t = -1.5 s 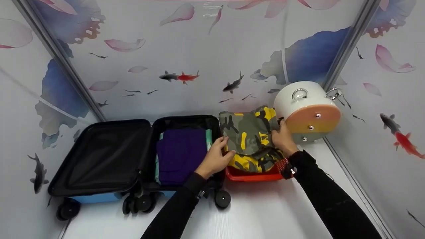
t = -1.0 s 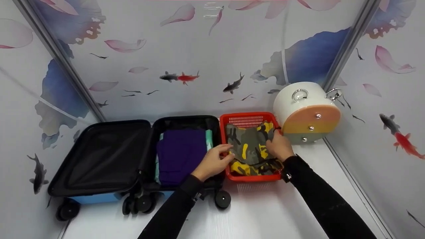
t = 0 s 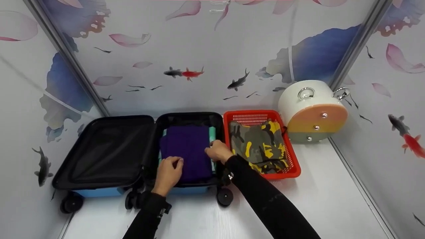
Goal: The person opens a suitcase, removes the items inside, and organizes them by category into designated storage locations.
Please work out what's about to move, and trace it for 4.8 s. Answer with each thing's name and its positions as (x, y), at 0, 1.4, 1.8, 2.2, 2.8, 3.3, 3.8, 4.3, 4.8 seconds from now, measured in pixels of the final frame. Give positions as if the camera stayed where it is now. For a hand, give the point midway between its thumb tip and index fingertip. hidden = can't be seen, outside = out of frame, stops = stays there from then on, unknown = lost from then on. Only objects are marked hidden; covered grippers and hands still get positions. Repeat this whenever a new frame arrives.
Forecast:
folded purple garment: (187, 151) (190, 143) (200, 136) (222, 134) (253, 135) (255, 146) stops
green and white tie-dye garment: (212, 135) (212, 135) (212, 135) (212, 135) (212, 135) (212, 135) (212, 135) (190, 153) (190, 153)
left hand: (186, 159) (184, 127) (202, 119) (215, 119) (238, 132) (249, 149) (207, 136) (175, 143) (170, 146)
right hand: (212, 146) (208, 148) (207, 143) (237, 130) (271, 128) (276, 143) (245, 136) (212, 146) (213, 148)

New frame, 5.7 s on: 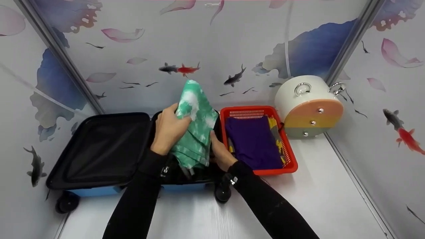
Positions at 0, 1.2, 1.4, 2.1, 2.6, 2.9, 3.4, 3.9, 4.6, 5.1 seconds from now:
green and white tie-dye garment: (195, 126) (248, 128) (252, 129) (253, 137) (249, 118) stops
red plastic basket: (258, 141) (258, 141) (258, 141) (258, 141) (258, 141) (258, 141) (253, 140) (249, 130) (250, 121) (251, 122)
left hand: (190, 113) (224, 122) (229, 127) (233, 144) (211, 159) (204, 175) stops
right hand: (214, 133) (270, 120) (274, 121) (277, 126) (259, 141) (249, 163) (252, 167) (251, 156) (248, 143) (248, 143)

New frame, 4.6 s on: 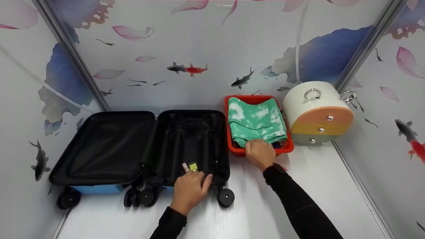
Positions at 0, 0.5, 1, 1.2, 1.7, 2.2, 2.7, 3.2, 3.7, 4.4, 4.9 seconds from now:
round white cosmetics organizer with colored drawers: (317, 112) (317, 112) (317, 112) (317, 112) (317, 112) (317, 112) (317, 112) (314, 113) (314, 116) (322, 129) (332, 142)
right hand: (254, 148) (254, 147) (253, 148) (252, 148) (253, 149) (270, 142) (311, 98) (314, 93) (316, 101) (321, 114) (327, 124)

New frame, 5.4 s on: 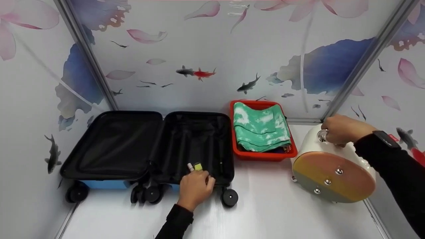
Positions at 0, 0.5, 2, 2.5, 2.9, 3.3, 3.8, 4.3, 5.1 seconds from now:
round white cosmetics organizer with colored drawers: (334, 163) (329, 174) (302, 182) stops
left hand: (212, 180) (211, 180) (211, 180) (211, 181) (213, 179) (248, 176) (277, 172) (261, 171) (248, 168)
right hand: (329, 139) (323, 139) (291, 142) (289, 142) (292, 148) stops

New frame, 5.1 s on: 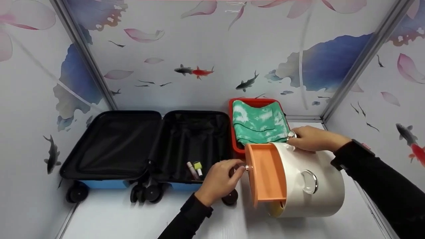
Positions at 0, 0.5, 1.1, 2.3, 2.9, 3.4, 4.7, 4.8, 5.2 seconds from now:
black lipstick tube: (221, 164) (221, 164) hidden (247, 126) (273, 159) (274, 170) (273, 193) stops
left hand: (247, 165) (212, 151) (225, 159) (254, 130) (274, 161) (271, 170) (253, 170) (254, 170) (262, 167)

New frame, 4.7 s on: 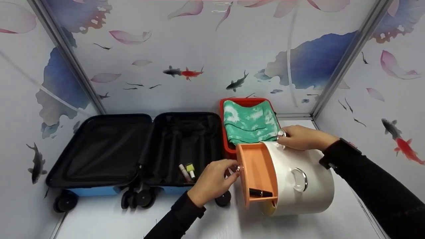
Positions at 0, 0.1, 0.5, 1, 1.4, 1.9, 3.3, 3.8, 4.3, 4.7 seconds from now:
left hand: (244, 170) (245, 170) (253, 167) (264, 168) (268, 169) (265, 171) (242, 176) (235, 176) (216, 151) (190, 150)

